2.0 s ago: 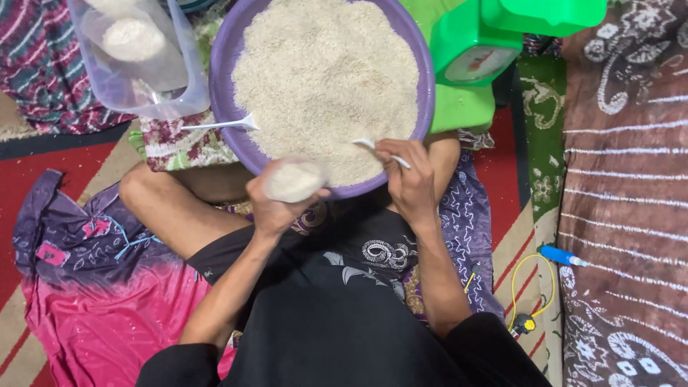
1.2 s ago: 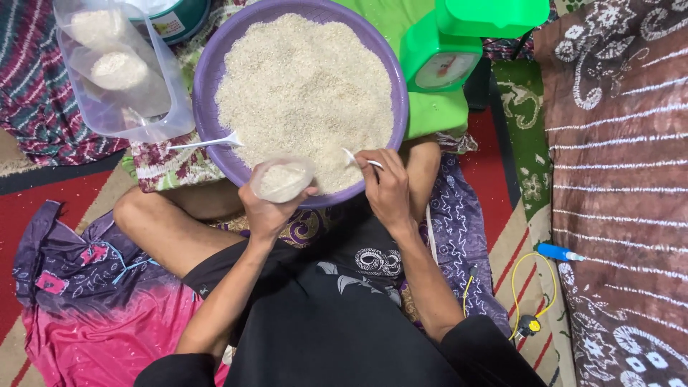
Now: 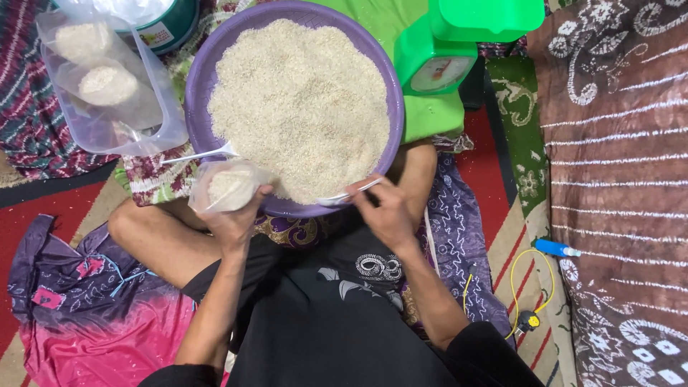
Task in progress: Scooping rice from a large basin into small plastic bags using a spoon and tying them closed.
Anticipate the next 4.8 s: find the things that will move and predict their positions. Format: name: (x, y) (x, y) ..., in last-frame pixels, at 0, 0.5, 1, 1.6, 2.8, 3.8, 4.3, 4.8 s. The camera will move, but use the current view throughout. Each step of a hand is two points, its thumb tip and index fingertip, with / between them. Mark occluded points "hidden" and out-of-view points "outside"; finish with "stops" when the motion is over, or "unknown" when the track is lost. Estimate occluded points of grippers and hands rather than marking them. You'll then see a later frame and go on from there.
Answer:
small clear plastic bag of rice: (229, 188) (221, 187) (246, 193) (260, 194) (249, 193) (256, 196) (255, 191) (261, 193)
white plastic spoon: (349, 192) (343, 190) (369, 183) (369, 171) (392, 169) (364, 169) (370, 161) (361, 159)
left hand: (275, 185)/(223, 165) (269, 184)/(216, 165) (288, 199)/(247, 171) (301, 208)/(270, 178) (290, 203)/(250, 173) (299, 198)/(259, 172) stops
right hand: (350, 190)/(350, 196) (344, 186)/(343, 191) (368, 175)/(368, 180) (374, 161)/(371, 167) (396, 165)/(389, 166) (368, 170)/(361, 168) (376, 158)/(368, 163) (368, 154)/(359, 160)

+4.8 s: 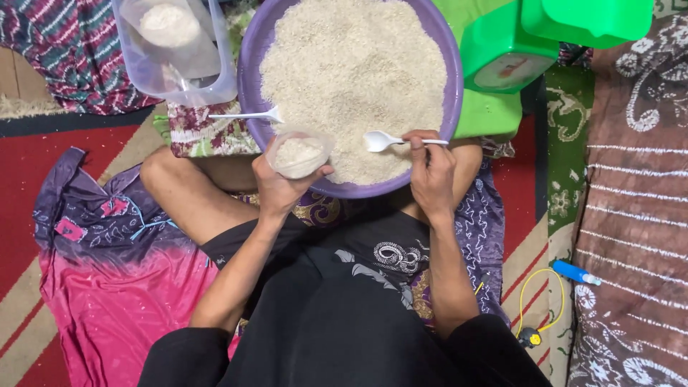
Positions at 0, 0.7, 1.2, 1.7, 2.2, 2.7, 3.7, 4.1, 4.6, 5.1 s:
small clear plastic bag of rice: (298, 156) (278, 176) (221, 203) (162, 248) (165, 245) (184, 229) (174, 232) (178, 228) (185, 219) (195, 213)
white plastic spoon: (405, 141) (369, 125) (234, 186) (193, 242) (197, 231) (205, 194) (196, 193) (200, 192) (215, 184) (226, 178)
left hand: (335, 169)/(304, 136) (310, 188)/(277, 155) (251, 207)/(207, 179) (200, 235)/(164, 218) (195, 243)/(161, 227) (184, 232)/(151, 222) (177, 235)/(145, 223) (187, 239)/(150, 223) (187, 237)/(158, 218) (204, 227)/(174, 210)
right hand: (415, 137)/(402, 142) (397, 107)/(376, 116) (246, 194)/(244, 186) (184, 252)/(169, 243) (184, 221)/(178, 230) (199, 224)/(173, 209) (181, 215)/(157, 213) (190, 222)/(165, 212) (204, 221)/(179, 203) (209, 214)/(191, 198)

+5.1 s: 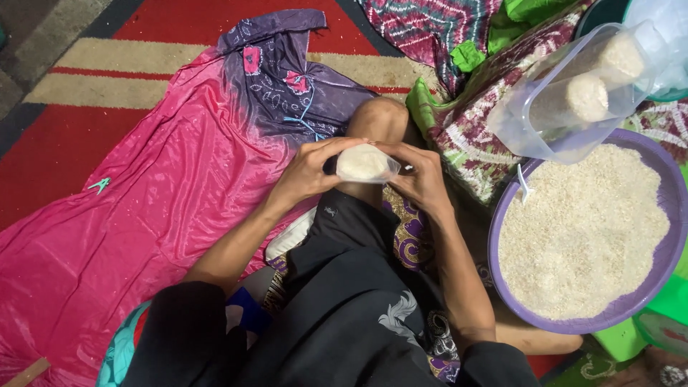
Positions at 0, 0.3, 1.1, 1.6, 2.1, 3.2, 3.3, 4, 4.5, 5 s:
small clear plastic bag of rice: (365, 163) (367, 159) (365, 163) (367, 160) (370, 157) (369, 147) (370, 148) (369, 145) (374, 152) (370, 154)
white plastic spoon: (401, 166) (399, 164) (397, 185) (402, 186) (400, 184) (410, 165) (412, 167) (386, 159) (396, 168) (385, 188)
left hand: (356, 177)/(360, 145) (359, 173)/(365, 145) (355, 181)/(366, 169) (342, 166)/(344, 161) (336, 157)/(348, 155) (350, 146)/(353, 147) (352, 146)/(355, 147) (354, 140)/(354, 141) (354, 152)/(355, 152) (349, 159)/(352, 159)
right hand: (371, 177)/(375, 151) (377, 173)/(378, 152) (394, 184)/(397, 184) (408, 181)/(401, 182) (402, 181)/(403, 179) (392, 165)/(386, 157) (389, 168)/(383, 161) (357, 183)/(379, 129) (366, 177)/(378, 140) (387, 191)/(379, 175)

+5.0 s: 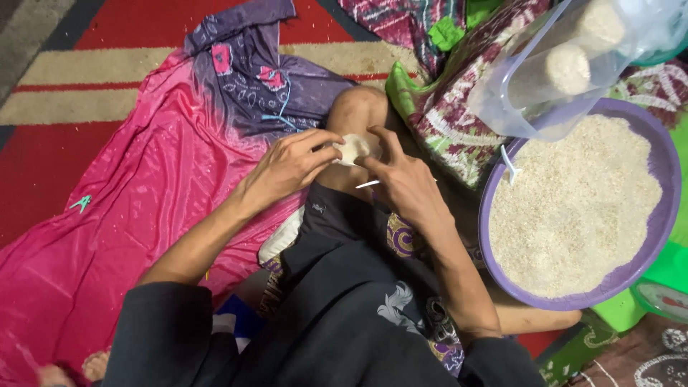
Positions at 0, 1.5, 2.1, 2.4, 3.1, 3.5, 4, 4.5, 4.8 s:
small clear plastic bag of rice: (354, 149) (577, 305) (571, 303) (578, 303) (579, 314) (577, 312) (530, 285) (535, 307) (521, 296)
white plastic spoon: (373, 183) outside outside (601, 379) (578, 361) (567, 371) (536, 318) (554, 344) (553, 342)
left hand: (331, 157)/(335, 157) (530, 291)/(581, 278) (538, 297)/(575, 282) (559, 318)/(609, 287) (552, 315)/(575, 297) (558, 304)/(581, 304) (500, 284)/(573, 266) (530, 318)/(565, 289) (516, 307)/(546, 278)
right hand: (375, 186)/(365, 170) (613, 350)/(615, 353) (594, 342)/(604, 352) (580, 330)/(587, 337) (554, 333)/(586, 315) (565, 345)/(572, 334) (509, 301)/(550, 283) (538, 305)/(559, 295) (533, 299)/(551, 294)

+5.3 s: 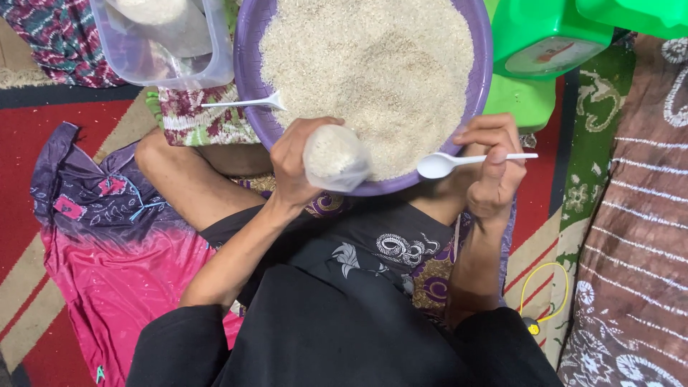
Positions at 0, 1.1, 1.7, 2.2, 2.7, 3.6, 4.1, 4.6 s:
small clear plastic bag of rice: (335, 157) (353, 151) (317, 130) (353, 161) (359, 164) (341, 153) (358, 159) (336, 156)
white plastic spoon: (475, 160) (491, 143) (468, 145) (454, 142) (425, 174) (457, 142) (416, 174) (427, 149)
left hand: (358, 152)/(335, 121) (367, 161)/(348, 128) (358, 158)/(325, 113) (366, 172)/(352, 139) (365, 172)/(358, 142) (360, 169)/(338, 132) (375, 179)/(356, 131) (355, 168)/(329, 129)
right hand: (503, 148)/(453, 137) (547, 136)/(497, 139) (472, 142)/(464, 145) (462, 135)/(446, 142) (422, 188)/(417, 175) (470, 136)/(450, 140) (409, 190)/(404, 174) (425, 141)/(414, 146)

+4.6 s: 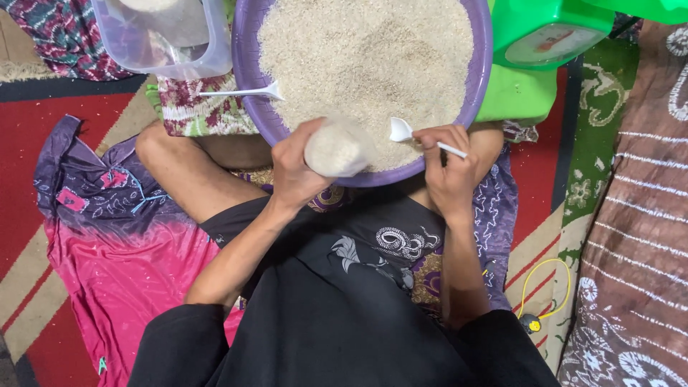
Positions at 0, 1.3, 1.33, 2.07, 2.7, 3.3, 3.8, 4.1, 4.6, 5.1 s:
small clear plastic bag of rice: (335, 148) (330, 149) (333, 150) (351, 159) (303, 140) (341, 155) (336, 150) (291, 137) (328, 155) (335, 158)
white plastic spoon: (428, 141) (430, 136) (429, 136) (444, 161) (427, 134) (480, 141) (464, 158) (429, 137) (467, 132) (431, 165)
left hand: (355, 160)/(328, 121) (353, 158)/(324, 122) (352, 158)/(322, 121) (361, 170)/(348, 135) (341, 162)/(307, 120) (362, 177)/(340, 136) (363, 170)/(340, 128) (323, 153)/(291, 121) (344, 155)/(322, 125) (352, 163)/(336, 134)
right hand: (426, 133)/(415, 138) (427, 131)/(417, 133) (427, 130)/(416, 133) (448, 166)/(428, 160) (425, 125)/(412, 132) (510, 135)/(471, 133) (481, 180)/(452, 154) (430, 132)/(418, 141) (490, 125)/(460, 128) (440, 183)/(421, 168)

